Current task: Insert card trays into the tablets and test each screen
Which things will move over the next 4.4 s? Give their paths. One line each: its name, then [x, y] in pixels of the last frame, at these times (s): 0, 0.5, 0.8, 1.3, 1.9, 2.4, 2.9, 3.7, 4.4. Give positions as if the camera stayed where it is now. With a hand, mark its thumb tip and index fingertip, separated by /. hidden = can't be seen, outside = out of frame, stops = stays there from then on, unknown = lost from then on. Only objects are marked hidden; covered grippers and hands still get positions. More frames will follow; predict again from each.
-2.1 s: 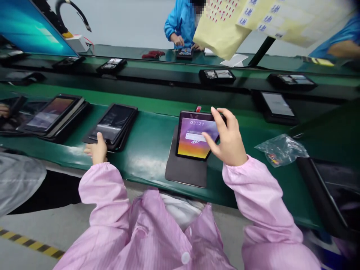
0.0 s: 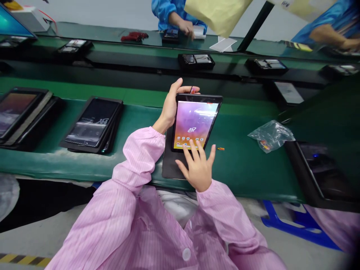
black tablet: [195, 123] [196, 122] [196, 122] [196, 123] [196, 124] [196, 124] [196, 124] [200, 134] [197, 134]
left hand: [179, 75]/[197, 90] [178, 75]/[197, 89] [178, 75]/[197, 90] [180, 76]/[198, 91] [172, 70]/[197, 90] [178, 77]/[198, 90] [181, 74]/[198, 91] [199, 101]/[196, 103] [193, 104]/[192, 105]
right hand: [177, 158]/[183, 140] [172, 150]/[184, 129] [173, 162]/[181, 141] [188, 143]/[185, 125] [169, 153]/[184, 133] [181, 163]/[187, 144] [206, 154]/[210, 138] [204, 108]/[202, 107] [195, 108]/[196, 110]

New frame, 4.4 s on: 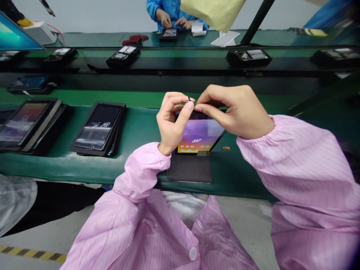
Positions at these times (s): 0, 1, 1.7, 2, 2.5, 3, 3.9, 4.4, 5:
black tablet: [98, 127] [98, 127] [98, 127] [98, 127] [100, 128] [113, 127] [19, 116] stops
black tablet: [199, 135] [193, 145] [187, 113] [196, 84] [195, 81] stops
black tablet: hidden hidden hidden hidden hidden hidden [97, 133] [98, 132] [180, 148]
dark foam pad: [189, 165] [194, 174] [192, 133] [201, 101] [199, 96] stops
dark foam pad: hidden hidden hidden hidden hidden hidden [91, 131] [93, 127] [171, 140]
small SIM test card: hidden [214, 136] [203, 131] [172, 128] [130, 124] [132, 122] [138, 118] [129, 134] [200, 147]
left hand: [193, 104]/[193, 105] [172, 132]/[175, 128] [194, 143]/[176, 116] [203, 102]/[187, 86] [78, 119]/[83, 130] [90, 120]/[97, 126] outside [87, 117]/[92, 120] [173, 156]/[165, 133]
right hand: [195, 108]/[197, 111] [220, 132]/[217, 135] [206, 121]/[206, 129] unknown

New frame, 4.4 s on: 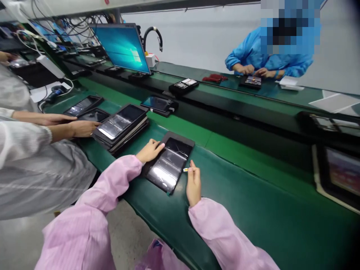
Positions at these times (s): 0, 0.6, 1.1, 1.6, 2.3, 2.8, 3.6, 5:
black tablet: [169, 164] [268, 253] outside outside [334, 268] hidden hidden outside
dark foam pad: [169, 159] [253, 234] [257, 240] [252, 251] stops
small SIM test card: [186, 170] [295, 262] outside outside outside outside outside hidden
left hand: [163, 142]/[161, 142] [253, 257]/[240, 205] [262, 251]/[251, 216] [295, 245]/[287, 231] [273, 209]/[280, 205] outside outside unknown
right hand: [190, 167]/[187, 171] [310, 268]/outside outside outside outside unknown

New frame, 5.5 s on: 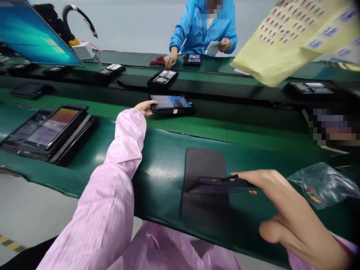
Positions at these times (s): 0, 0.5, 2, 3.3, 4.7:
black tablet: [220, 185] [222, 193] [216, 165] [223, 185] [209, 164]
black tablet: [170, 103] [102, 161] [106, 166] stops
dark foam pad with white labels: [173, 110] [109, 163] [110, 167] stops
small SIM test card: hidden [225, 165] [225, 165] hidden [265, 154]
left hand: [161, 102]/[157, 101] [95, 178]/[96, 176] [195, 122]/[215, 134] [233, 151]/[226, 145] [191, 145]/[202, 149]
right hand: [265, 239]/[234, 176] [235, 201]/[229, 166] [189, 198]/[200, 175] [235, 190]/[238, 172] [285, 153]/[278, 157]

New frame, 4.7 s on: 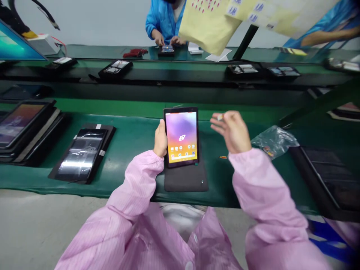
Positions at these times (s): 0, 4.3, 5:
black tablet: [82, 154] [82, 154] [90, 156]
small SIM test card: [220, 117] [161, 142] [123, 146]
left hand: [162, 121]/[175, 126] outside [94, 155]/[73, 152]
right hand: [230, 110]/[230, 117] [151, 139]/[156, 141] [111, 140]/[117, 146]

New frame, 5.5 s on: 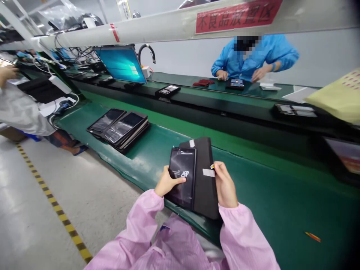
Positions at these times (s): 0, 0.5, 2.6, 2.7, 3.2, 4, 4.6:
black tablet: [124, 127] [124, 127] [127, 125] [124, 123] [207, 165] [277, 226] hidden
black tablet: [182, 176] [159, 168] [140, 155] stops
dark foam pad with white labels: [202, 176] [193, 172] [143, 157] stops
dark foam pad: hidden hidden [129, 128] [126, 127] [206, 162] [233, 190] hidden
small SIM test card: [213, 167] [209, 173] [157, 154] [168, 149] [248, 187] [309, 225] hidden
left hand: [185, 177]/[173, 168] [163, 168]/[150, 163] [114, 128]/[112, 132] [116, 125]/[114, 128] [200, 175]/[190, 166] [228, 219]/[215, 207] [248, 197]/[249, 198]
right hand: [216, 164]/[214, 168] [212, 166]/[211, 171] [160, 148]/[162, 152] [168, 144]/[171, 149] [256, 184]/[253, 189] [323, 227]/[309, 224] unknown

